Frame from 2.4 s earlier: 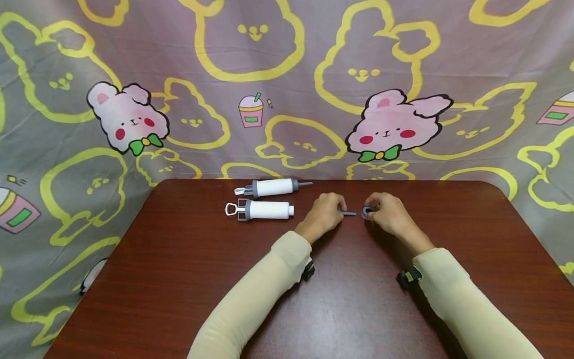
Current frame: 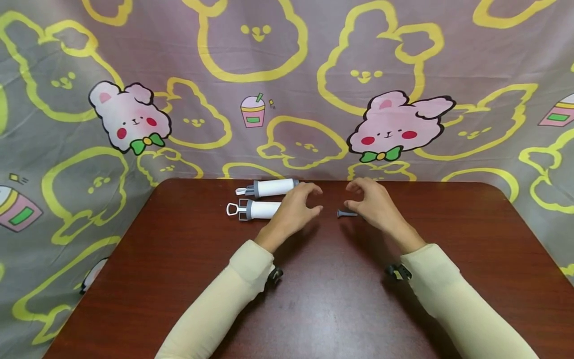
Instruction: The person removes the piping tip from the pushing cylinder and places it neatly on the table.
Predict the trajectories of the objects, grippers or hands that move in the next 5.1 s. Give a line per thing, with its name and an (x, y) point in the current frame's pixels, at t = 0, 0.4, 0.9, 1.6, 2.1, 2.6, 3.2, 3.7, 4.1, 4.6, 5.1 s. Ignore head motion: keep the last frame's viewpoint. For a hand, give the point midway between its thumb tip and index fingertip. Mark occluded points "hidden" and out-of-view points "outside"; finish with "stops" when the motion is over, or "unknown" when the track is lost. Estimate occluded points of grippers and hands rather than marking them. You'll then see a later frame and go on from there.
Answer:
left hand: (322, 200) (304, 194) (285, 188) (268, 185) (267, 184) (267, 187) (268, 187) (269, 189) (268, 187) (270, 185) (276, 187)
right hand: (347, 197) (330, 192) (316, 189) (302, 183) (295, 181) (294, 183) (293, 184) (292, 184) (292, 182) (295, 180) (302, 183)

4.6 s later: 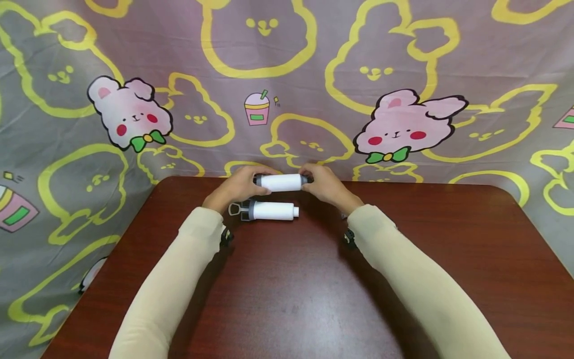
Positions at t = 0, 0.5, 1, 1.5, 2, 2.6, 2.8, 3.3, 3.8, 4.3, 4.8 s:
white piping cylinder with plunger: (280, 182) (286, 185) (297, 190) (309, 199) (313, 201) stops
gray screw ring: (304, 181) (312, 184) (325, 189) (338, 198) (342, 201) (343, 202) stops
slender gray piping tip: (310, 179) (320, 183) (336, 189) (350, 199) (355, 202) (356, 203) stops
left hand: (274, 185) (279, 187) (289, 192) (302, 201) (304, 202) stops
right hand: (299, 180) (306, 184) (321, 191) (334, 200) (339, 204) (339, 205) (339, 206) (341, 204) stops

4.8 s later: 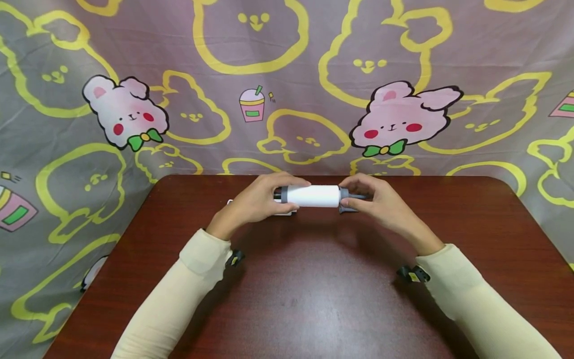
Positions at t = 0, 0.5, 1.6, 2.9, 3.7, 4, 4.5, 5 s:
white piping cylinder with plunger: (312, 195) (313, 195) (313, 195) (313, 195) (313, 196) (312, 196) (308, 196) (296, 202)
left hand: (304, 198) (304, 198) (304, 197) (304, 196) (304, 198) (304, 198) (299, 198) (288, 205)

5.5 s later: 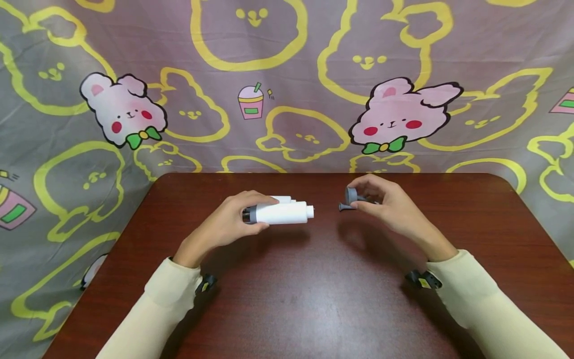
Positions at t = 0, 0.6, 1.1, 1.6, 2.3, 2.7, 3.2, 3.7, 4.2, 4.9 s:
white piping cylinder with plunger: (281, 212) (267, 225) (265, 230) stops
left hand: (272, 215) (261, 227) (258, 230) (258, 232) (259, 232) (259, 232) (259, 230) (259, 228) (268, 222) (296, 217)

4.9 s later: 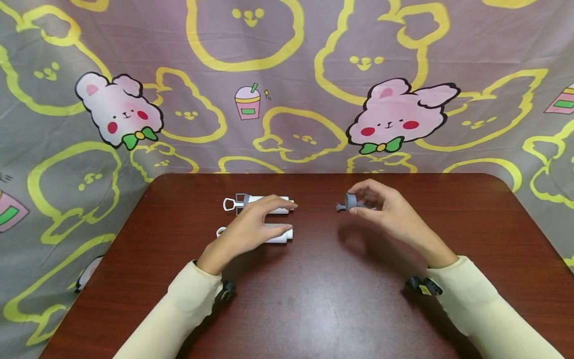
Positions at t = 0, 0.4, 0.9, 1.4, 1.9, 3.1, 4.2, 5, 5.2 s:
gray screw ring: (351, 200) (349, 201) (348, 203) (345, 204) (346, 205) (345, 205) (351, 210) stops
slender gray piping tip: (361, 203) (359, 205) (359, 206) (355, 206) (357, 207) (356, 209) (343, 211) (343, 215) (342, 215)
left hand: (294, 218) (312, 212) (324, 209) (339, 206) (345, 207) (344, 205) (348, 212) stops
right hand: (349, 203) (348, 205) (347, 206) (344, 207) (346, 208) (362, 212) stops

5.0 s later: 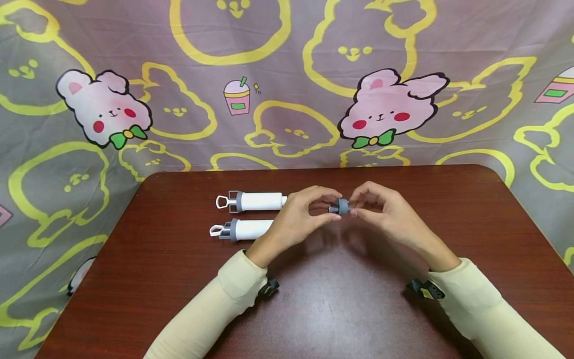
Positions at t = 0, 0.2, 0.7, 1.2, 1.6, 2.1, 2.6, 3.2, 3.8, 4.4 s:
gray screw ring: (343, 206) (343, 206) (343, 206) (344, 205) (345, 205) (346, 204) (351, 203) (357, 203) (363, 204) (364, 204)
slender gray piping tip: (335, 209) (334, 210) (335, 210) (336, 209) (337, 209) (338, 209) (338, 209) (339, 209) (341, 213) (344, 221)
left hand: (341, 208) (340, 208) (342, 208) (344, 209) (345, 207) (345, 207) (342, 205) (339, 206) (341, 213) (344, 222)
right hand: (351, 207) (350, 205) (347, 204) (346, 204) (345, 205) (345, 205) (351, 204) (356, 203) (363, 206) (367, 209)

